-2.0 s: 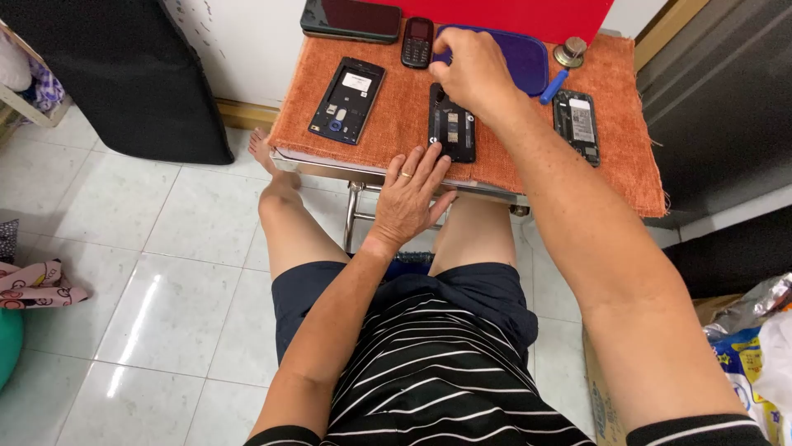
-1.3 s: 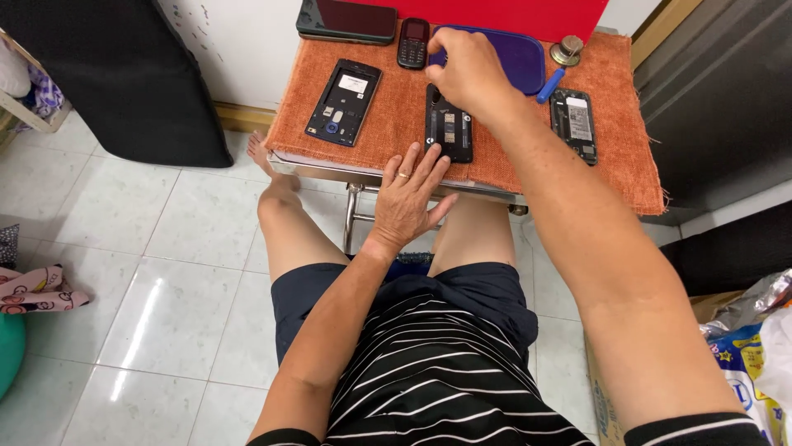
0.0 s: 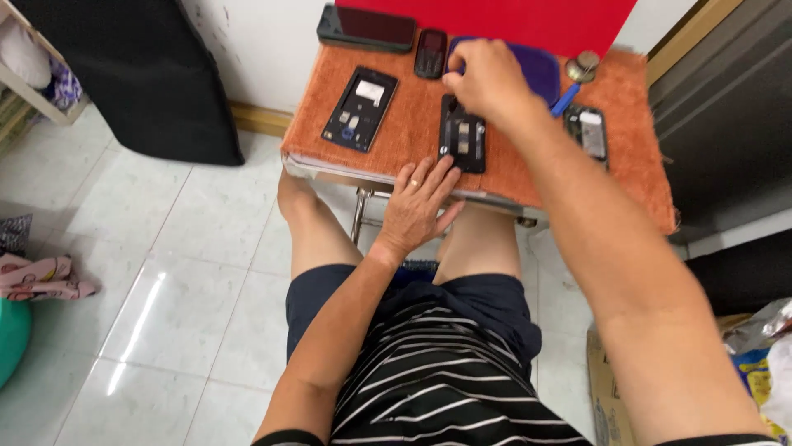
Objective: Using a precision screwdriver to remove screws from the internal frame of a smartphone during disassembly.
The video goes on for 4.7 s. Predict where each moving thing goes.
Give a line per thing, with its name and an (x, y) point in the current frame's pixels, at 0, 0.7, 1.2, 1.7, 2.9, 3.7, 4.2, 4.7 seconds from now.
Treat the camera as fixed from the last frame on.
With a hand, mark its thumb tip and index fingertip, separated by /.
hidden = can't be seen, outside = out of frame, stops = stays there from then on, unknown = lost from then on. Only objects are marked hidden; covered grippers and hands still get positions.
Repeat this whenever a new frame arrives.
black precision screwdriver: (459, 72) (455, 77) (453, 72) (460, 67) (459, 82) (466, 73) (470, 79) (473, 81)
right hand: (444, 78)/(452, 76) (447, 88)/(451, 74) (451, 85)/(436, 73) (454, 75)/(456, 67) (452, 87)/(447, 74) (455, 82)/(457, 67) (458, 86)/(452, 70) (462, 84)/(459, 66)

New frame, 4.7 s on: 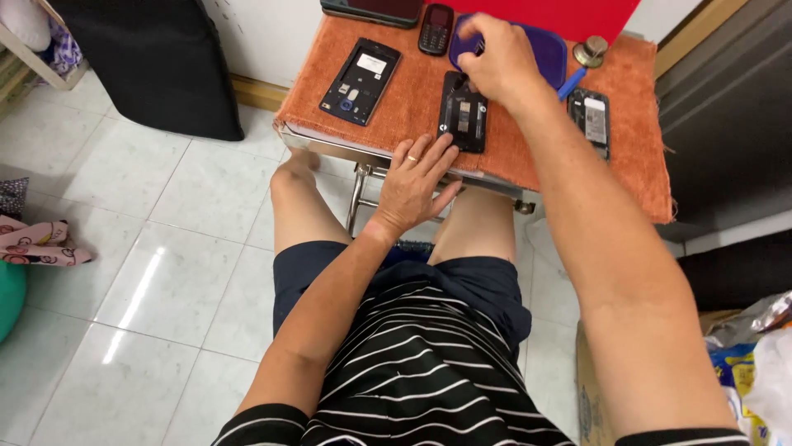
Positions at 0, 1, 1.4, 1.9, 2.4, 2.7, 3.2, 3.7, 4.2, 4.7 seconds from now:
black precision screwdriver: (475, 55) (448, 46) (454, 44) (460, 55) (462, 55) (462, 57) (463, 55) (447, 51) hidden hidden
right hand: (464, 57)/(462, 38) (448, 52)/(448, 52) (451, 52)/(451, 49) (460, 49)/(441, 35) (451, 58)/(445, 45) (454, 56)/(441, 41) (454, 56)/(447, 42) (446, 63)/(435, 48) (449, 61)/(443, 44) (457, 62)/(437, 33)

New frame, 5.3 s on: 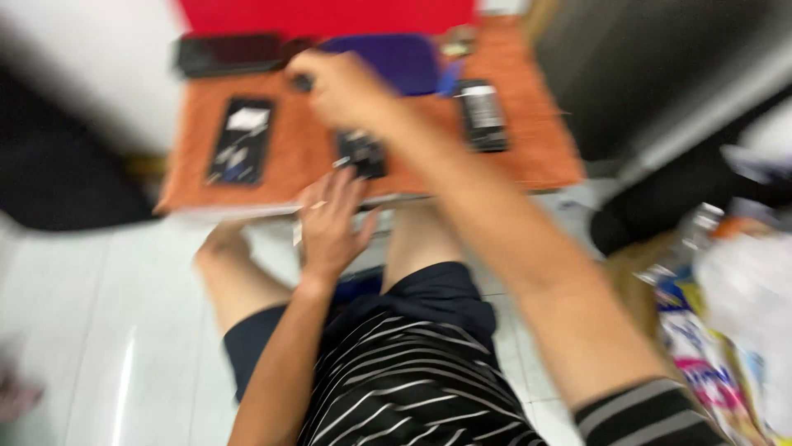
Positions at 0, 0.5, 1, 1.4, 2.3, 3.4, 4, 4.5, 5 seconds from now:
black precision screwdriver: (304, 84) (318, 86) (324, 84) (322, 84) (326, 83) stops
right hand: (320, 90)/(288, 76) (307, 84)/(303, 80) (328, 90)/(288, 70) (318, 81)/(292, 67) (325, 84)/(293, 64) (313, 89)/(314, 66) (322, 95)/(305, 68) (329, 84)/(290, 64) (339, 92)/(288, 58)

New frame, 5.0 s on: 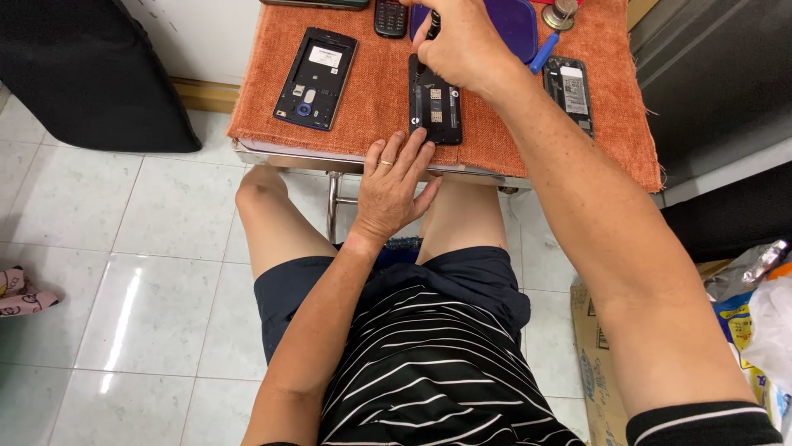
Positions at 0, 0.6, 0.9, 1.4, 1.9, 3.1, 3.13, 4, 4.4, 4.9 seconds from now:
black precision screwdriver: (432, 35) outside outside outside outside outside outside (519, 10) (521, 54) (512, 53)
left hand: (440, 175)/(431, 144) (405, 105)/(405, 101) outside (428, 21)/(426, 6) outside outside/(420, 10) outside/(419, 10) (402, 73)/(398, 77) (430, 137)/(419, 107) (427, 138)/(417, 113)
right hand: (438, 49)/(394, 2) outside outside outside outside outside outside outside (535, 33)/(536, 9) (523, 39)/(525, 18)

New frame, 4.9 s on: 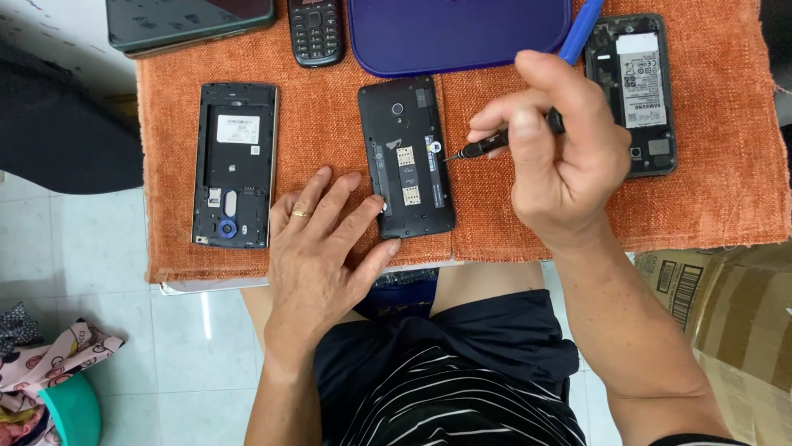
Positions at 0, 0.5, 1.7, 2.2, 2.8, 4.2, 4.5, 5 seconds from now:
black precision screwdriver: (505, 138) (495, 167) (494, 169) (492, 167) (446, 191) (447, 157) (458, 160) (462, 173)
right hand: (525, 111)/(524, 62) (506, 140)/(501, 95) (498, 147)/(482, 113) (492, 140)/(481, 108) (462, 162)/(416, 141) (429, 154)/(390, 105) (458, 160)/(397, 119) (432, 155)/(426, 147)

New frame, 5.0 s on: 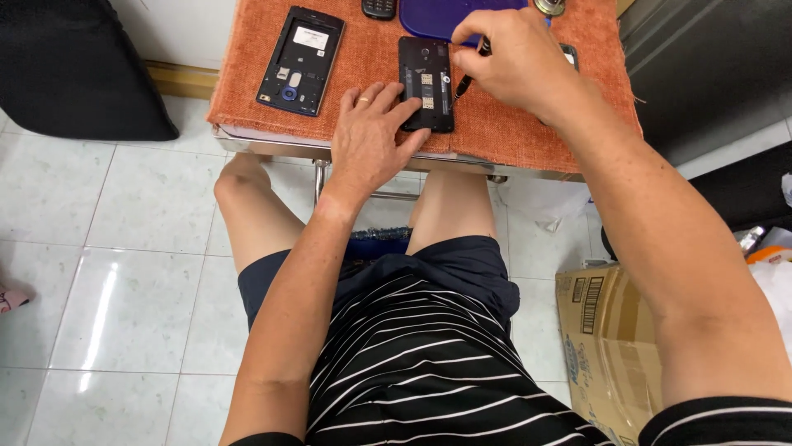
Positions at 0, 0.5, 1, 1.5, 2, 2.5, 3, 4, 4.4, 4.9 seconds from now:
left hand: (427, 131)/(418, 102) (435, 150)/(418, 102) stops
right hand: (460, 51)/(455, 49) (473, 55)/(445, 35) (478, 56)/(451, 25) (457, 52)/(457, 40) (469, 60)/(442, 24) (479, 43)/(452, 28) (466, 52)/(463, 40) (466, 49)/(464, 38) (479, 42)/(457, 27) (478, 53)/(455, 29)

